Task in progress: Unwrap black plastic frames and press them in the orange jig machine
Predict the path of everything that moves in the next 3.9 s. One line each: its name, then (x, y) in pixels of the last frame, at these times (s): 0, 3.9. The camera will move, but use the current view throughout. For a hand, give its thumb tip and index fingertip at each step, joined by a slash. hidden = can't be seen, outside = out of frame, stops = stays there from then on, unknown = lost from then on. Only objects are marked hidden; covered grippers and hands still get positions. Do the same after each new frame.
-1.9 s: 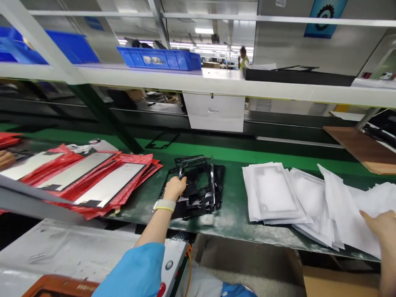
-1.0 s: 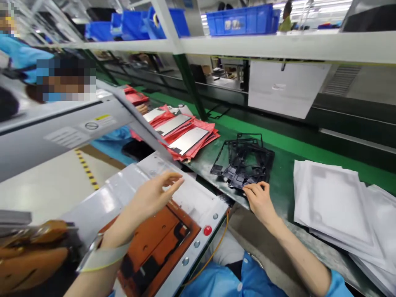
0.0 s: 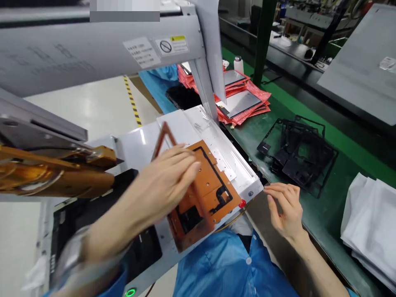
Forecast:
black plastic frame: (303, 148) (300, 161)
orange hinged jig lid: (181, 188) (152, 179)
left hand: (200, 167)/(201, 177) (183, 227)/(191, 219)
right hand: (269, 197)/(262, 194) (302, 198)/(295, 193)

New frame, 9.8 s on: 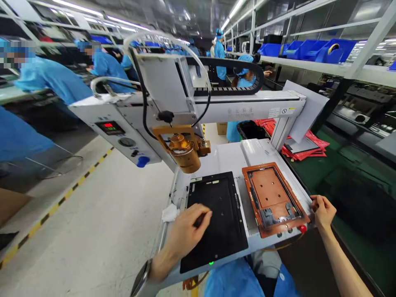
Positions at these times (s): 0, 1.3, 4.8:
black hinged jig lid: (213, 219) (152, 224) (179, 218)
left hand: (208, 214)/(208, 220) (197, 176)/(188, 194) (172, 262)/(175, 256)

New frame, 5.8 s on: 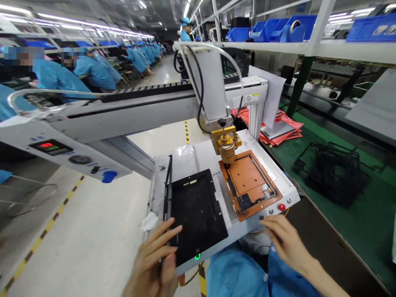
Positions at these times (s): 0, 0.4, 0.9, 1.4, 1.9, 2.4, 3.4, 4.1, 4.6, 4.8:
black hinged jig lid: (168, 206) (103, 242) (104, 242) (104, 242) (111, 235) (104, 238) stops
small white wipe: (149, 221) (149, 221) (149, 221) (149, 221) (138, 242) (118, 277) (126, 272) (140, 269) (136, 270) (146, 255)
left hand: (173, 248)/(174, 251) outside outside outside outside outside outside outside outside outside
right hand: (272, 233)/(262, 225) (266, 245)/(260, 243) (137, 281)/(132, 279) (119, 280)/(126, 279) (146, 225)/(141, 231) (121, 286)/(125, 287) (109, 286)/(129, 282) (143, 280)/(152, 271) (140, 274)/(150, 269) (145, 265)/(155, 260)

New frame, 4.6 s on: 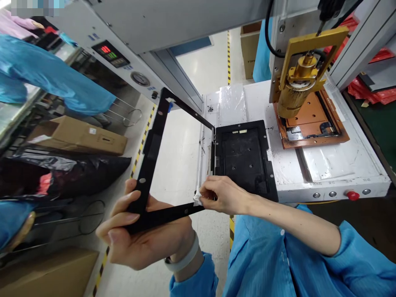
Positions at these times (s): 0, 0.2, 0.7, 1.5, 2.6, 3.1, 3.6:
orange hinged jig lid: (311, 120) (311, 120) (311, 120) (311, 120) (311, 120) (311, 120) (311, 159)
black hinged jig lid: (173, 161) (173, 161) (222, 149) (242, 165) stops
small white wipe: (198, 198) (205, 190) (272, 193) (282, 203) (190, 173) (209, 172) (209, 172)
left hand: (117, 232)/(134, 228) (113, 231)/(130, 226) (239, 210)/(239, 205) (282, 214)/(281, 194) (187, 177)/(185, 174) unknown
right hand: (200, 201)/(208, 200) (204, 196)/(212, 196) (284, 197)/(273, 199) (288, 204)/(287, 207) (273, 217)/(267, 213) (344, 225)/(320, 224) (349, 143)/(349, 150)

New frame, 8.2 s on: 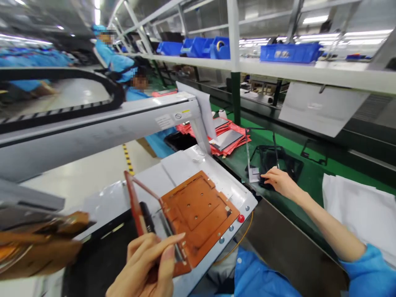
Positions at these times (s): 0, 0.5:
black plastic frame: (262, 157) (201, 210)
orange hinged jig lid: (148, 221) (146, 229)
left hand: (169, 247)/(176, 242) (159, 253)/(167, 245)
right hand: (264, 181)/(258, 179) (217, 232)/(212, 239)

